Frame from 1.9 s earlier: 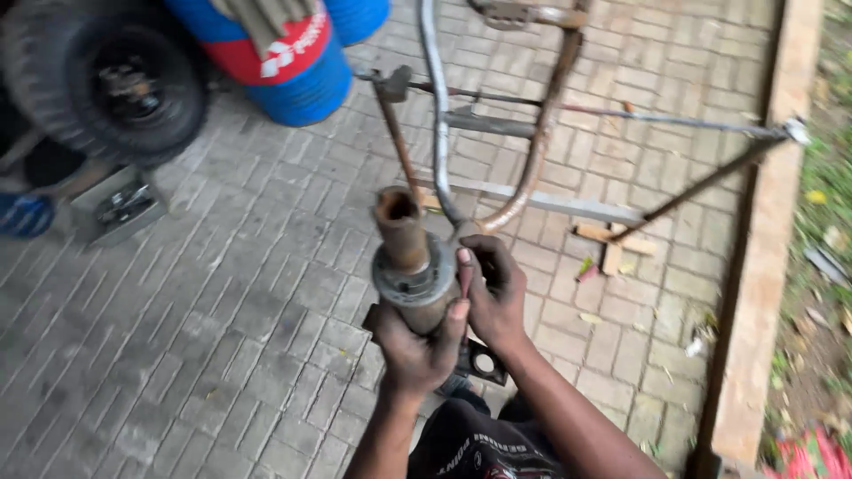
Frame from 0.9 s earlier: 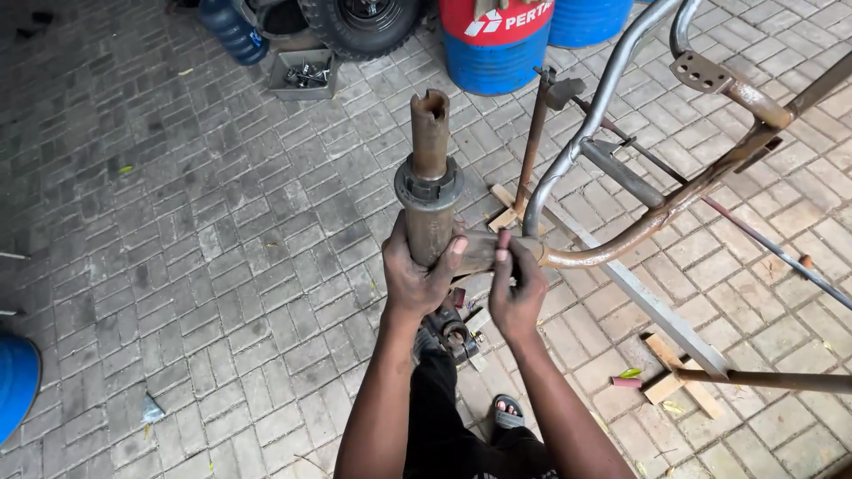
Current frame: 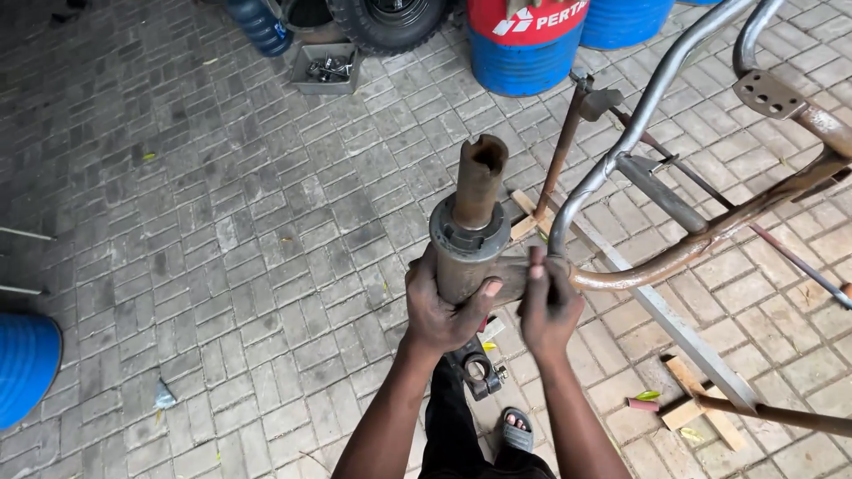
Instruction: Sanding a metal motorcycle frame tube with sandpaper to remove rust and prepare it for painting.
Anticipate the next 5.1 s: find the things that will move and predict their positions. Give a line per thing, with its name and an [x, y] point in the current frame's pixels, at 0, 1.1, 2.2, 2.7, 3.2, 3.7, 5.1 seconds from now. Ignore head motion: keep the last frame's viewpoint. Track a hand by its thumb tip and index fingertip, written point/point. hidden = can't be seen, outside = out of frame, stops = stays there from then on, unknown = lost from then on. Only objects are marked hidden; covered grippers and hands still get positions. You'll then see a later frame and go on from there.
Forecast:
reddish-brown sandpaper piece: [535, 261] [545, 265] [528, 287] [488, 283] [519, 282] [501, 289] [514, 285]
left hand: [508, 280]/[481, 252] [493, 266]/[471, 241] [486, 264]/[474, 251] [476, 263]/[465, 249] [488, 272]/[474, 252] [479, 273]/[470, 252] [480, 272]/[465, 249]
right hand: [539, 266]/[526, 265] [551, 257]/[535, 266] [512, 300]/[505, 304] [487, 311]/[461, 311] [514, 291]/[494, 305] [496, 299]/[473, 312] [502, 293]/[488, 302]

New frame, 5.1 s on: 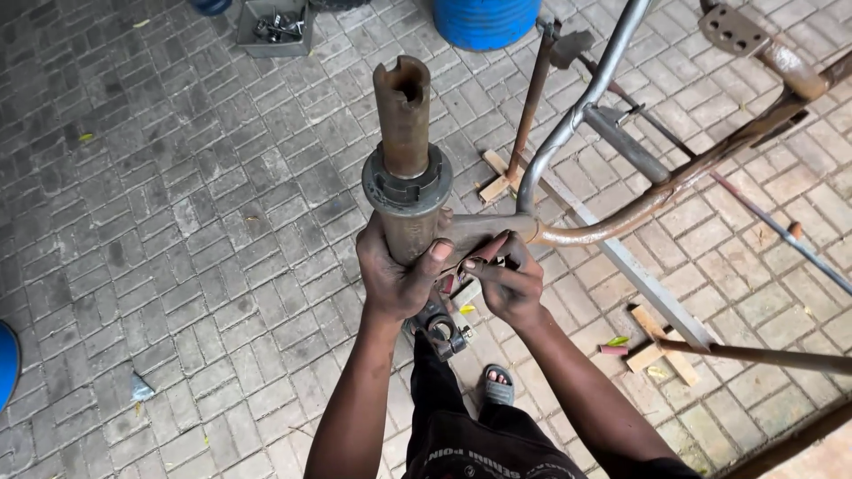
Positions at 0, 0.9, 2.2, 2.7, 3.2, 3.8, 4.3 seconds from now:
reddish-brown sandpaper piece: [487, 251] [469, 256] [453, 210] [433, 232] [465, 202] [474, 231] [482, 263]
left hand: [449, 240]/[433, 217] [357, 246]/[431, 206] [359, 248]/[439, 220] [366, 245]/[441, 195] [390, 237]/[445, 203] [433, 237]/[433, 218] [455, 243]/[431, 219]
right hand: [476, 261]/[462, 271] [460, 268]/[438, 284] [431, 236]/[404, 236] [430, 263]/[414, 258] [455, 218]/[430, 228] [477, 235]/[476, 218] [488, 259]/[486, 246]

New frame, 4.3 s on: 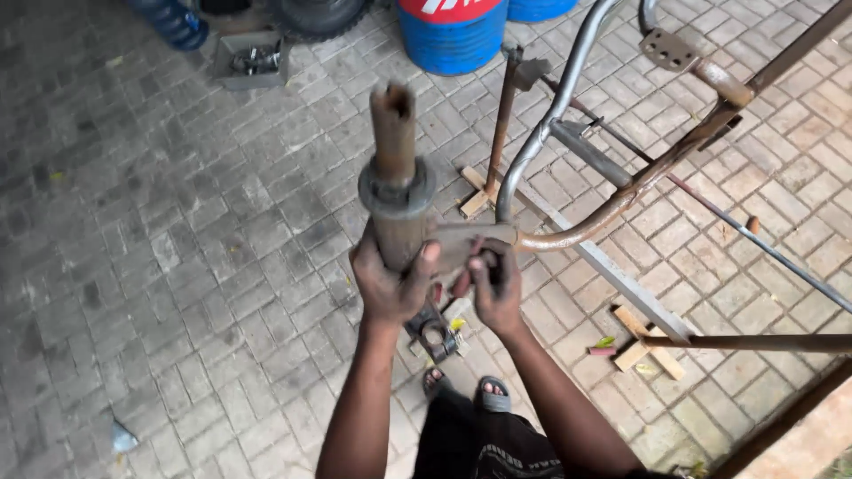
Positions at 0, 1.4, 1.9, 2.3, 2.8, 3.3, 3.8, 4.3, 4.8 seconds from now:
reddish-brown sandpaper piece: [470, 263] [557, 213] [527, 221] [537, 226] [543, 227] [514, 231] [546, 230] [554, 241] [561, 231]
left hand: [443, 240]/[420, 220] [463, 200]/[436, 201] [470, 222]/[423, 197] [444, 244]/[387, 220] [458, 238]/[390, 208] [474, 223]/[419, 219] [462, 235]/[392, 208] [480, 241]/[420, 231] [506, 230]/[444, 224]
right hand: [475, 259]/[474, 248] [552, 207]/[553, 206] [524, 237]/[530, 207] [539, 241]/[520, 230] [539, 239]/[540, 227] [517, 244]/[510, 220] [542, 239]/[545, 223] [548, 246]/[557, 237] [556, 239]/[555, 233]

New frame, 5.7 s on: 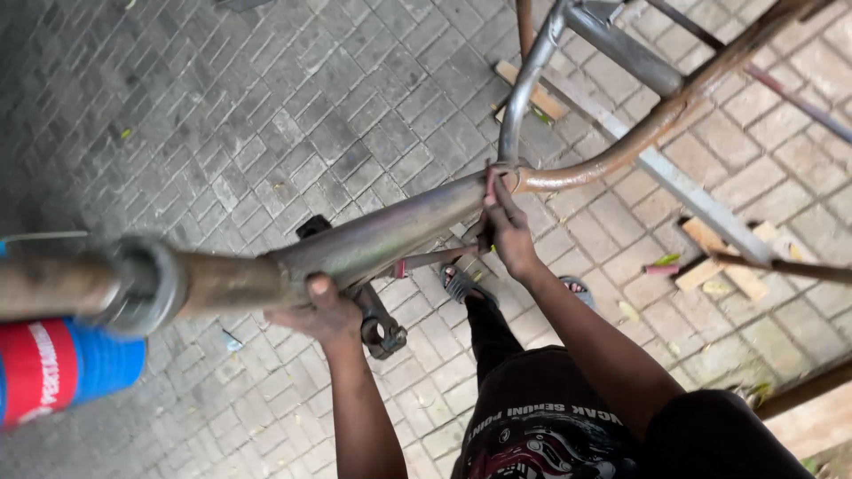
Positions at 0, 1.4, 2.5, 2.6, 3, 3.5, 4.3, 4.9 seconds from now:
reddish-brown sandpaper piece: [491, 186] [368, 265] [324, 316] [321, 321] [336, 312] [287, 297] [304, 296] [303, 287]
left hand: [318, 291]/[308, 283] [260, 345]/[292, 323] [331, 294]/[317, 310] [335, 296]/[314, 311] [349, 294]/[322, 307] [309, 284]/[245, 264] [337, 296]/[276, 242] [324, 271]/[263, 243]
right hand: [489, 198]/[492, 175] [389, 283]/[356, 289] [372, 222]/[354, 230] [373, 225]/[354, 234] [370, 231]/[353, 236] [374, 223]/[356, 232] [376, 219]/[357, 228] [374, 213]/[356, 225]

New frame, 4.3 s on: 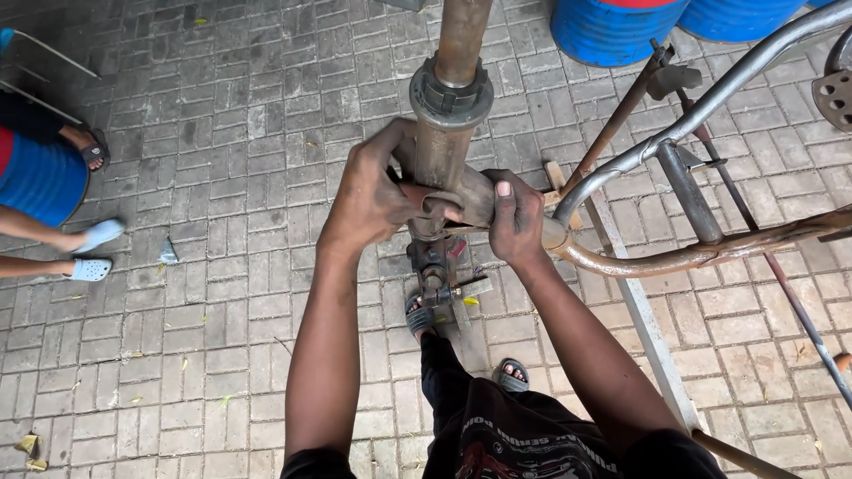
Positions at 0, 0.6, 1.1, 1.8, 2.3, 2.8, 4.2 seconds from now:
reddish-brown sandpaper piece: [429, 200] [440, 190] [429, 194] [418, 199] [401, 198] [413, 217] [419, 234]
left hand: [463, 216]/[436, 142] [470, 188]/[436, 133] [465, 195]/[424, 139] [453, 207]/[414, 150] [441, 201]/[401, 150] [453, 225]/[408, 167] [438, 247]/[419, 152]

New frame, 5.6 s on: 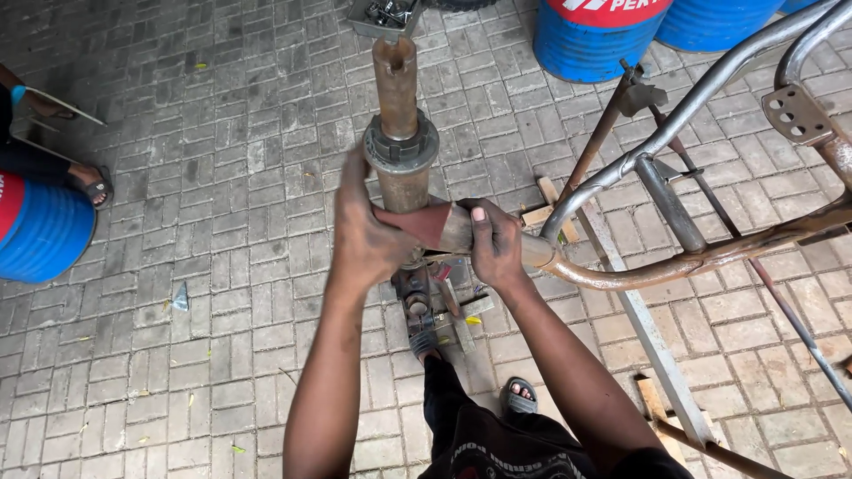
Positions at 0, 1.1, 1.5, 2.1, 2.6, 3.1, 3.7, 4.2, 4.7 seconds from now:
reddish-brown sandpaper piece: [418, 224] [422, 214] [421, 219] [422, 207] [429, 185] [428, 187] [410, 225] [399, 231] [397, 226]
left hand: [453, 216]/[385, 131] [455, 211]/[396, 140] [454, 215]/[403, 158] [450, 195]/[396, 129] [446, 171]/[394, 95] [453, 170]/[398, 103] [416, 234]/[403, 151] [441, 237]/[400, 148] [445, 235]/[419, 155]
right hand: [485, 209]/[456, 210] [475, 211]/[450, 215] [477, 214]/[450, 218] [481, 209]/[452, 213] [477, 214]/[471, 230] [478, 217]/[464, 221] [479, 209]/[453, 214] stops

